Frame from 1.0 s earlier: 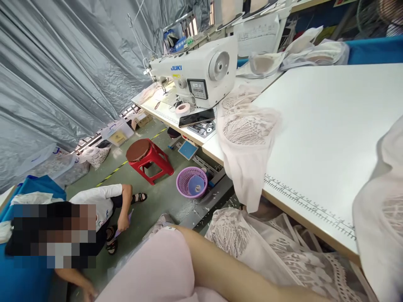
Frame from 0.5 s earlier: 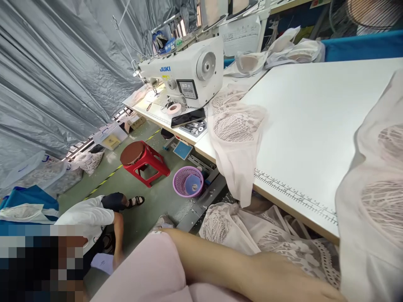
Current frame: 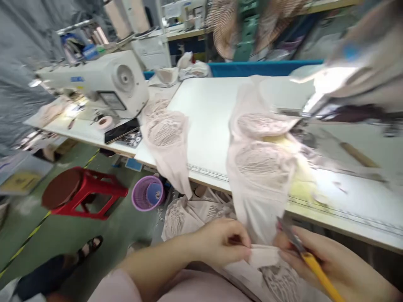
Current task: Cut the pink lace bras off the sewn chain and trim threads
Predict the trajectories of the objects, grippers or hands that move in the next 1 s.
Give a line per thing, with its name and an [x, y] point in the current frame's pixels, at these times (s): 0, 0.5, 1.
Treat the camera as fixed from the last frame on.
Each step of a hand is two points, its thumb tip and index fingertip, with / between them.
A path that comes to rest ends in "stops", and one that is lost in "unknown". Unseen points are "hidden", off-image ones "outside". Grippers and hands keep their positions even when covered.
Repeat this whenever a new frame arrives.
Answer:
scissors with yellow and red handles: [307, 258] [298, 236] [305, 226]
pink lace bra: [274, 279] [294, 283] [298, 279]
left hand: [259, 259]/[246, 254] [257, 252]/[236, 242] [244, 235]/[228, 230]
right hand: [272, 248]/[290, 265] [275, 231]/[297, 242] [278, 222]/[292, 230]

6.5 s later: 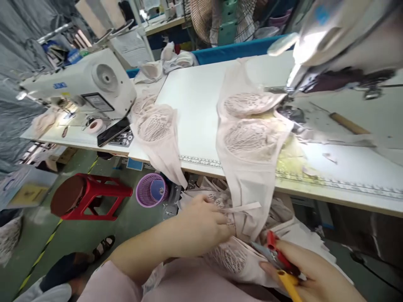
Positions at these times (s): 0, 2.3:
pink lace bra: [228, 256] [271, 260]
left hand: [229, 238]/[227, 237] [260, 213]/[250, 190]

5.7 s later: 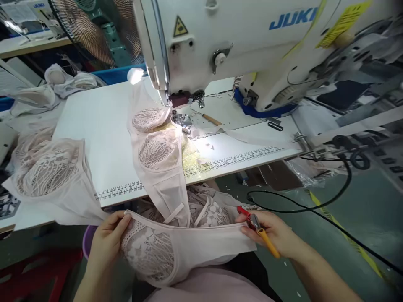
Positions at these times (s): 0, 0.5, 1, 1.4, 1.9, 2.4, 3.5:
scissors with yellow and red handles: [258, 227] [244, 225] [227, 223] [209, 220] [206, 255] [211, 252] [210, 263]
pink lace bra: [170, 250] [170, 279] [175, 292] [174, 292] [169, 267] [166, 277] [159, 277]
left hand: [132, 214]/[130, 216] [133, 244]/[129, 247] [190, 244]/[185, 254] [191, 240]/[186, 245] [163, 217]/[161, 219] [151, 222]/[149, 224] [115, 250]/[121, 250]

